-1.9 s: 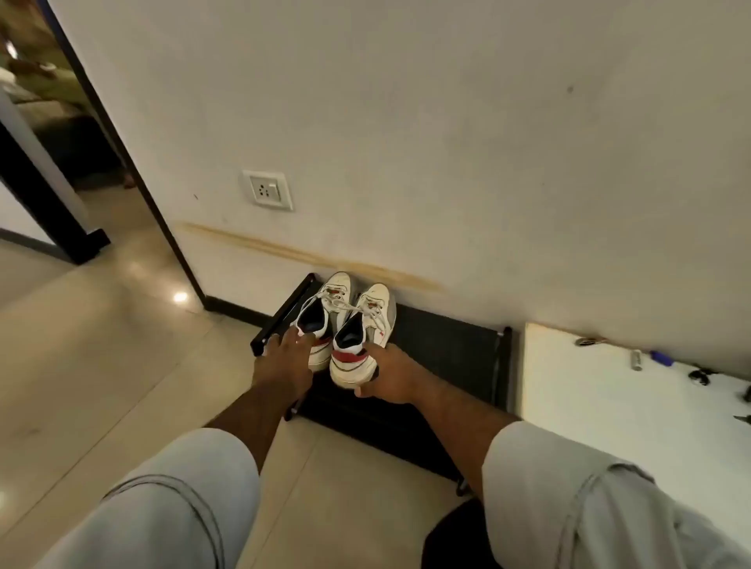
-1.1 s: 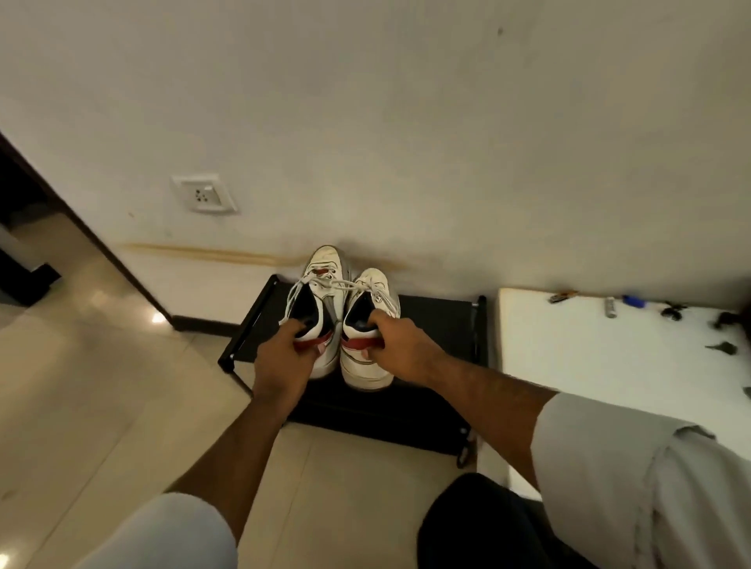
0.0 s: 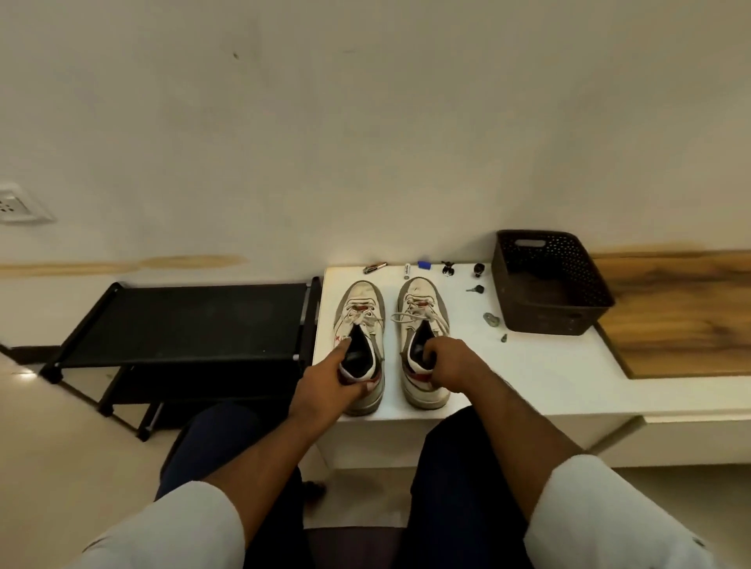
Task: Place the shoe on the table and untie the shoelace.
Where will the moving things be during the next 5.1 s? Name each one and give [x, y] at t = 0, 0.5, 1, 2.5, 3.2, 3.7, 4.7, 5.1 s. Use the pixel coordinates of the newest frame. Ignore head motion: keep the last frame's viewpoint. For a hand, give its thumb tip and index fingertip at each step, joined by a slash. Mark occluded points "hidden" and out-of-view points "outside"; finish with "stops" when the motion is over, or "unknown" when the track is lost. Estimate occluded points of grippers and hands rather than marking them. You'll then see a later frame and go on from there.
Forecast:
white sneaker with red trim: [359, 343] [359, 341] [359, 341] [341, 325] [346, 331] [351, 325] stops
white sneaker with red trim: [422, 340] [395, 297] stops
white shoelace: [359, 317] [361, 317] [357, 310] [344, 301] [343, 300] [347, 300] [351, 303] [348, 292]
left hand: [378, 383]/[352, 339] [361, 326]/[360, 312] [345, 313]/[347, 314] [236, 266]/[239, 269] [341, 298]/[343, 298] [333, 292]/[312, 323] [351, 309]/[349, 303] [312, 287]/[304, 280]
right hand: [426, 382]/[425, 365] [376, 330]/[360, 299] [379, 303]/[377, 303] [432, 272]/[432, 266] [346, 297]/[353, 283] [359, 307]/[372, 293] [354, 306]/[360, 303] [385, 290]/[386, 280]

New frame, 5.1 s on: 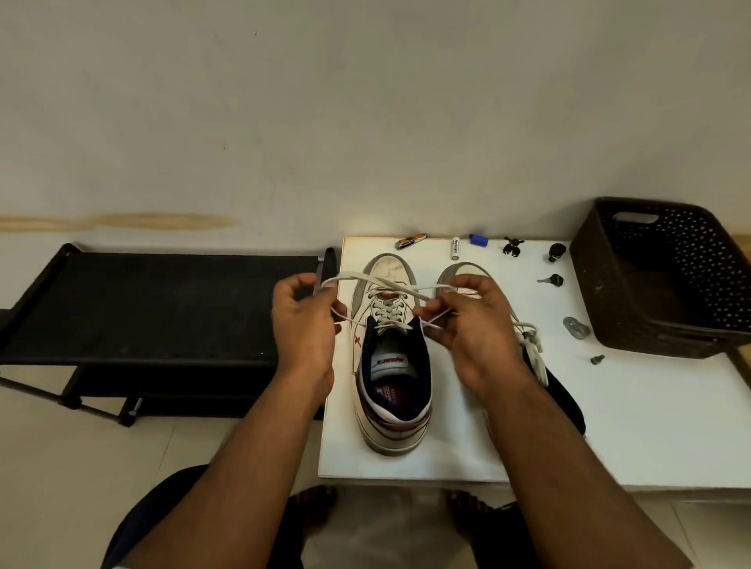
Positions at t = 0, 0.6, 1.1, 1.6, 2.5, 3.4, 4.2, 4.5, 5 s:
white shoelace: [388, 299] [391, 314] [392, 317] [405, 321] [404, 320] [387, 318] stops
left hand: [331, 286]/[319, 275] [268, 278]/[221, 252] [385, 327]/[381, 312] [412, 328]/[416, 305] [403, 316]/[405, 312] [321, 282]/[273, 247] [375, 311]/[371, 323] stops
right hand: [444, 296]/[449, 282] [505, 269]/[515, 237] [413, 338]/[409, 326] [420, 346]/[417, 328] [413, 350]/[414, 325] [408, 345]/[403, 313] [404, 296]/[401, 294] [385, 321]/[385, 296] [442, 267]/[483, 231]

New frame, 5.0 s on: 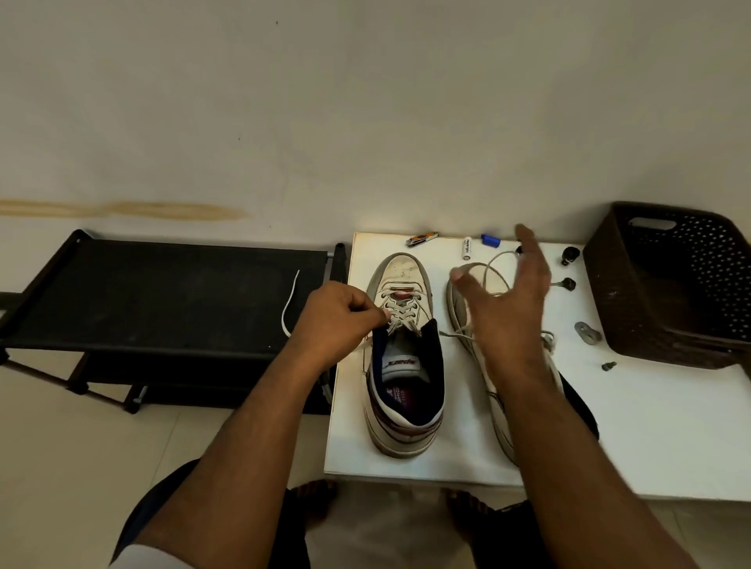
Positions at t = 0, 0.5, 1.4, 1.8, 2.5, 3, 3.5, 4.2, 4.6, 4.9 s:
white shoelace: [404, 314] [406, 317] [401, 316] [412, 323] [392, 321] [399, 321] [386, 320] [404, 317] [396, 315] [402, 318]
left hand: [388, 310]/[383, 323] [400, 335]/[394, 330] [375, 295]/[375, 294] [403, 318]/[407, 318] [301, 272]/[301, 264] [393, 332]/[386, 324] [378, 326]/[378, 330] stops
right hand: [456, 267]/[500, 232] [426, 334]/[425, 327] [432, 342]/[425, 327] [430, 341]/[425, 332] [427, 342]/[425, 333] [416, 336]/[406, 314] [394, 327]/[389, 317] [467, 276]/[465, 277] [407, 300]/[402, 299] [485, 258]/[506, 237]

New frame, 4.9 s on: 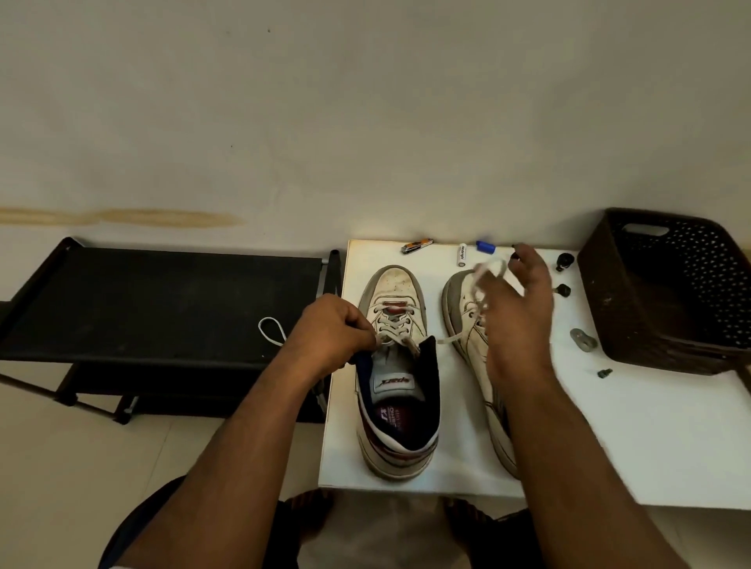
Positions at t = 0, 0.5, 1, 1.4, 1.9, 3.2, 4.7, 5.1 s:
white sneaker with red trim: [397, 371] [395, 374] [389, 384] [391, 383] [390, 381] [387, 377] stops
white shoelace: [398, 328] [390, 334] [395, 340] [393, 337] [389, 334] [395, 336] [383, 330] [394, 330]
left hand: [377, 340]/[377, 342] [385, 342]/[393, 330] [383, 348]/[394, 339] [379, 329]/[381, 328] [366, 309]/[361, 315] [393, 343]/[391, 334] [373, 338]/[372, 342] [369, 337]/[369, 347]
right hand: [481, 268]/[502, 247] [399, 341]/[398, 336] [412, 353]/[403, 353] [420, 355]/[409, 354] [420, 355]/[410, 355] [408, 344]/[401, 344] [389, 338]/[376, 333] [421, 327]/[409, 311]

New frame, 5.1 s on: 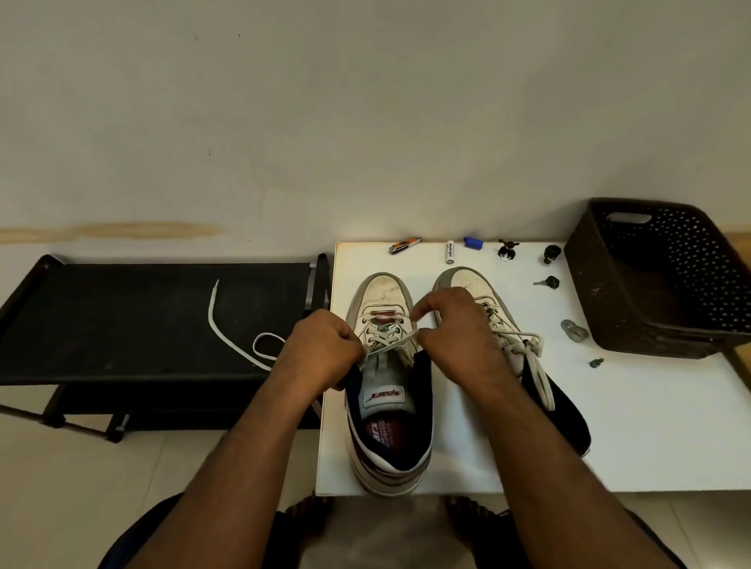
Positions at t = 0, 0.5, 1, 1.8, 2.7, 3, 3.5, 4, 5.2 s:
white shoelace: [390, 337] [392, 334] [392, 333] [390, 333] [388, 333] [391, 330] [385, 330] [391, 335] [371, 340]
left hand: [365, 345]/[365, 355] [365, 346]/[364, 355] [363, 346]/[367, 349] [365, 347]/[370, 350] [357, 345]/[354, 343] [365, 352]/[383, 314] [365, 322]/[366, 328] [389, 350]/[386, 348] [244, 282]/[235, 278]
right hand: [416, 332]/[404, 316] [423, 302]/[424, 297] [458, 261]/[460, 255] [475, 253]/[475, 255] [419, 350]/[425, 351] [418, 347]/[422, 349] [416, 353]/[421, 352] [413, 355]/[419, 356] [412, 357]/[395, 335]

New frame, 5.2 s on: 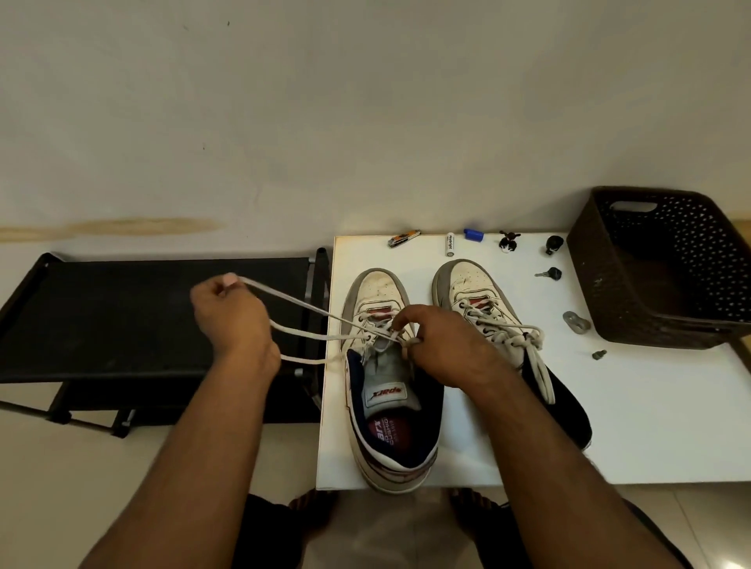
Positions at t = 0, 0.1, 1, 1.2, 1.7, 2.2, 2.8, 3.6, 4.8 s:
white sneaker with red trim: [390, 379] [388, 378] [385, 381] [385, 382] [383, 382] [385, 381] [382, 383] [377, 383] [373, 387]
left hand: [234, 274]/[224, 270] [306, 263]/[272, 245] [279, 267]/[281, 256] [342, 289]/[348, 284] [331, 288]/[334, 278] [361, 344]/[356, 337] [357, 343]/[368, 334] [351, 347]/[359, 342] [353, 348]/[345, 354]
right hand: [405, 346]/[388, 325] [404, 346]/[390, 323] [406, 345]/[390, 312] [404, 346]/[394, 319] [402, 345]/[397, 335] [409, 341]/[405, 334] [375, 346]/[373, 347] [392, 291]/[392, 287] [366, 344]/[363, 324]

